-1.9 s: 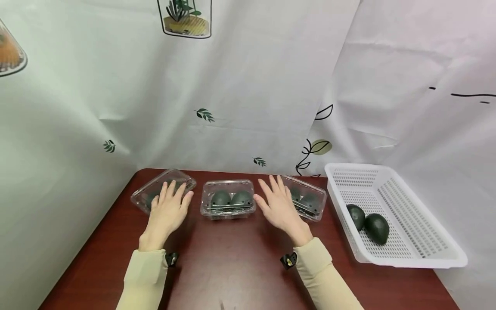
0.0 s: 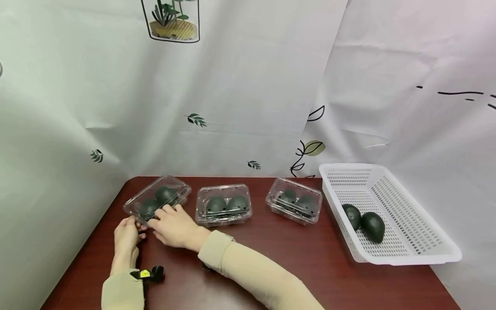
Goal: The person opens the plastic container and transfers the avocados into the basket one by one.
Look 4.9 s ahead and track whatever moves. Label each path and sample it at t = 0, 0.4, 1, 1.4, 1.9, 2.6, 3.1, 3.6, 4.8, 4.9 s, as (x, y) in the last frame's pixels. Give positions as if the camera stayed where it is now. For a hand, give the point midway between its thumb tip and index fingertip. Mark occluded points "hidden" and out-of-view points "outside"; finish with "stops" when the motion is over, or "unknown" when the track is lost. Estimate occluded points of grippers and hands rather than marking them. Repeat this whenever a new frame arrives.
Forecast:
right hand: (146, 232) (140, 231) (138, 230) (141, 229) (134, 221) (159, 208) (154, 199) (146, 186) (136, 202) (136, 206)

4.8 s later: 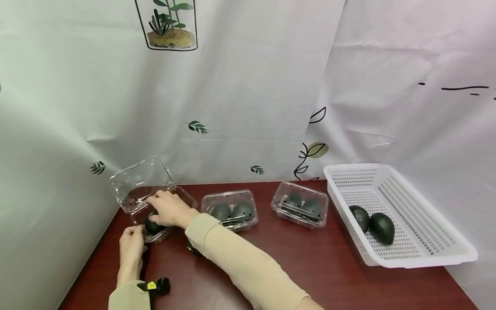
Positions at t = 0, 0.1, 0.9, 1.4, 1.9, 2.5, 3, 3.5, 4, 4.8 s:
dark green avocado: (154, 224) (154, 224) (152, 223) (151, 219) (144, 216) (162, 212) (203, 196) (269, 167) (301, 158) (347, 176)
right hand: (140, 212) (140, 216) (139, 227) (137, 222) (131, 218) (149, 219) (191, 202) (255, 170) (291, 160) (341, 177)

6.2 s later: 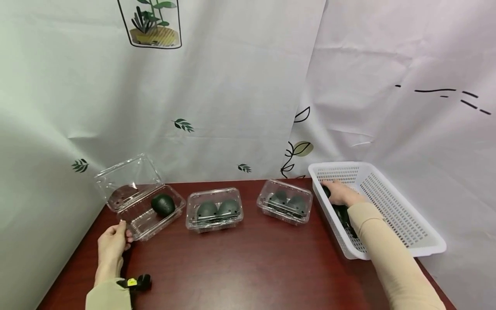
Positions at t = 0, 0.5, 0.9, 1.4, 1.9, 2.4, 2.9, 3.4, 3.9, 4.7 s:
right hand: (321, 193) (325, 194) (326, 186) (318, 176) (282, 174) (241, 183) (219, 192) (187, 203) (157, 207) (141, 208)

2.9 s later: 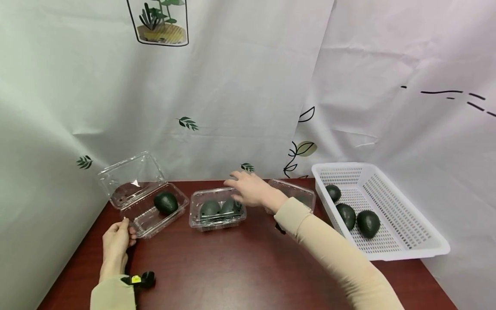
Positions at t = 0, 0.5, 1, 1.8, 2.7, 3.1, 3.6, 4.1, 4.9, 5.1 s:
dark green avocado: (166, 202) (166, 202) (166, 202) (164, 203) (162, 202) (157, 199) (161, 193) (192, 183) (279, 158) (296, 158)
right hand: (223, 191) (191, 201) (161, 205) (144, 206) (145, 207) (140, 206) (146, 199) (181, 188) (270, 161) (288, 161)

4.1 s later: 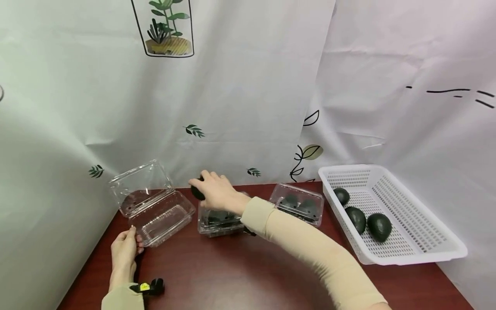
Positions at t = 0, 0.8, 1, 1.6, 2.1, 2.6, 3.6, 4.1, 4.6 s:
dark green avocado: (200, 189) (285, 162) (303, 161) (353, 174) (366, 191) (368, 197) stops
left hand: (127, 233) (128, 234) (128, 234) (129, 235) (128, 234) (128, 234) (126, 233) (111, 227) (139, 209)
right hand: (189, 194) (276, 165) (294, 164) (347, 172) (360, 189) (363, 196) (352, 171) (317, 171) (276, 186)

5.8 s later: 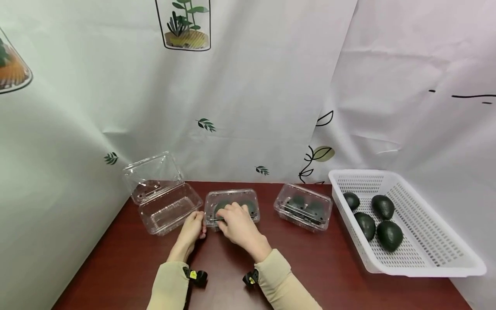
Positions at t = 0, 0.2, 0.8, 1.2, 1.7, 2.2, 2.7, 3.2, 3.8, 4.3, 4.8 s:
right hand: (212, 223) (209, 225) (207, 227) (208, 226) (210, 226) (212, 213) (220, 222) (246, 215) (248, 213) (244, 221) (248, 215)

